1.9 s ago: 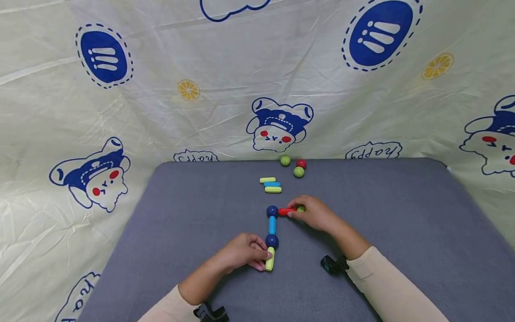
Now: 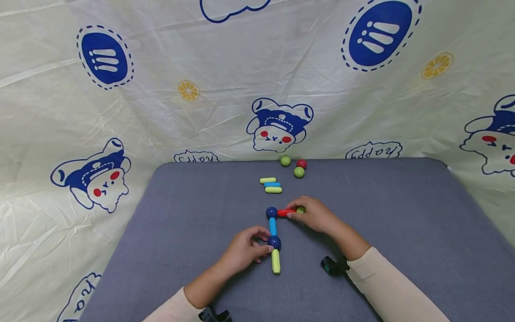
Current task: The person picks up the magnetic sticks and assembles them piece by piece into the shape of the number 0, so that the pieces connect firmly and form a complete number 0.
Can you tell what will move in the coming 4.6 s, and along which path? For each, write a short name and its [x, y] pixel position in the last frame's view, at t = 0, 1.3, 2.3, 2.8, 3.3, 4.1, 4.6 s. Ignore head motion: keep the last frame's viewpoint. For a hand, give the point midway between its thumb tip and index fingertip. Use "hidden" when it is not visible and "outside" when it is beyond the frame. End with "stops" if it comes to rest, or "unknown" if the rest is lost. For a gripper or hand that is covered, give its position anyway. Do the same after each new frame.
green magnetic ball: [299, 173] [299, 173] [299, 174] [304, 181] [316, 195] [326, 232] [303, 260]
right hand: [296, 211] [302, 190] [306, 172] [312, 178] [322, 193] [331, 230] [308, 258]

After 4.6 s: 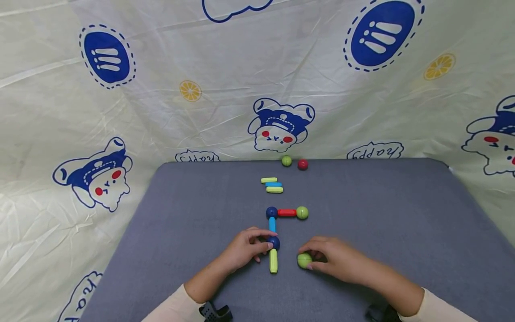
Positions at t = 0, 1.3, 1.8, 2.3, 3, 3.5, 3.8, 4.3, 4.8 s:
green magnetic ball: [304, 260] [274, 280] [272, 279] stops
right hand: [309, 258] [280, 279] [278, 278] [278, 274] [289, 211] [289, 193] stops

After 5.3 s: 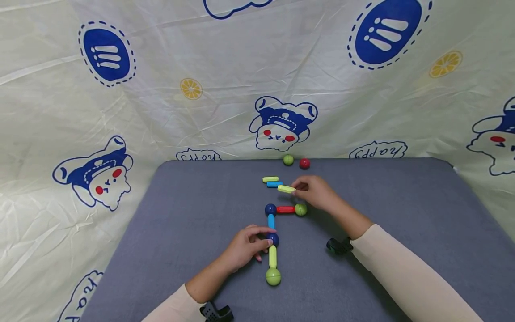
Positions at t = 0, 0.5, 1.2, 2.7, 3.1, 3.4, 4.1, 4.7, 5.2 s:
yellow-green magnetic stick: [286, 190] [295, 214] [295, 255] [289, 276] stops
left hand: [284, 235] [283, 234] [282, 234] [282, 234] [282, 233] [281, 234] [284, 274] stops
right hand: [300, 191] [309, 215] [309, 254] [303, 274] [303, 274] [303, 274] [304, 273] [308, 221] [317, 181]

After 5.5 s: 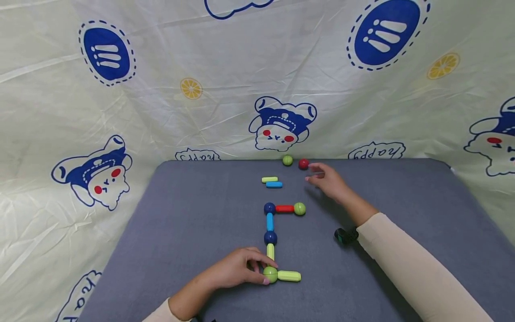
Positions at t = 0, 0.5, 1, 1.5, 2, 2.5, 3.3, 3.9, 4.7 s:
red magnetic ball: [303, 164] [303, 164] [304, 165] [307, 171] [311, 183] [318, 199] [316, 237] [314, 267] [308, 280]
right hand: [316, 172] [312, 161] [309, 163] [311, 169] [317, 181] [323, 197] [321, 236] [317, 266] [312, 277]

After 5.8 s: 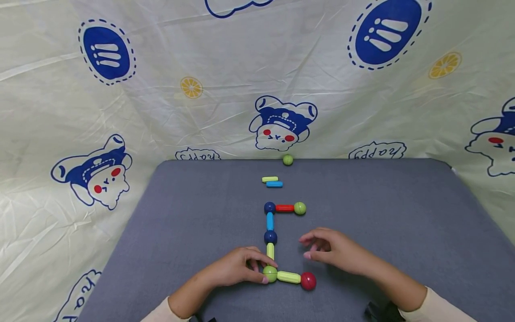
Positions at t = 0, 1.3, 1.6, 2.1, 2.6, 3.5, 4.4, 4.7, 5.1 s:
light blue magnetic stick: [274, 184] [274, 184] [274, 184] [275, 184] [275, 185] [302, 178] [307, 226] [307, 242] [307, 253]
right hand: [310, 246] [291, 184] [287, 183] [287, 184] [288, 186] [311, 180] [314, 225] [314, 238] [313, 248]

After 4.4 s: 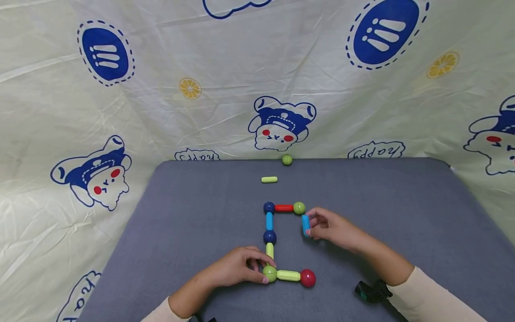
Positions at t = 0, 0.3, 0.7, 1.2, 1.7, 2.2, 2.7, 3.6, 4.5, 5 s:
light blue magnetic stick: [306, 225] [306, 242] [306, 252] stops
right hand: [314, 225] [313, 238] [312, 248] [311, 251] [311, 250] [311, 248] [314, 237] [310, 184] [299, 161] [295, 158]

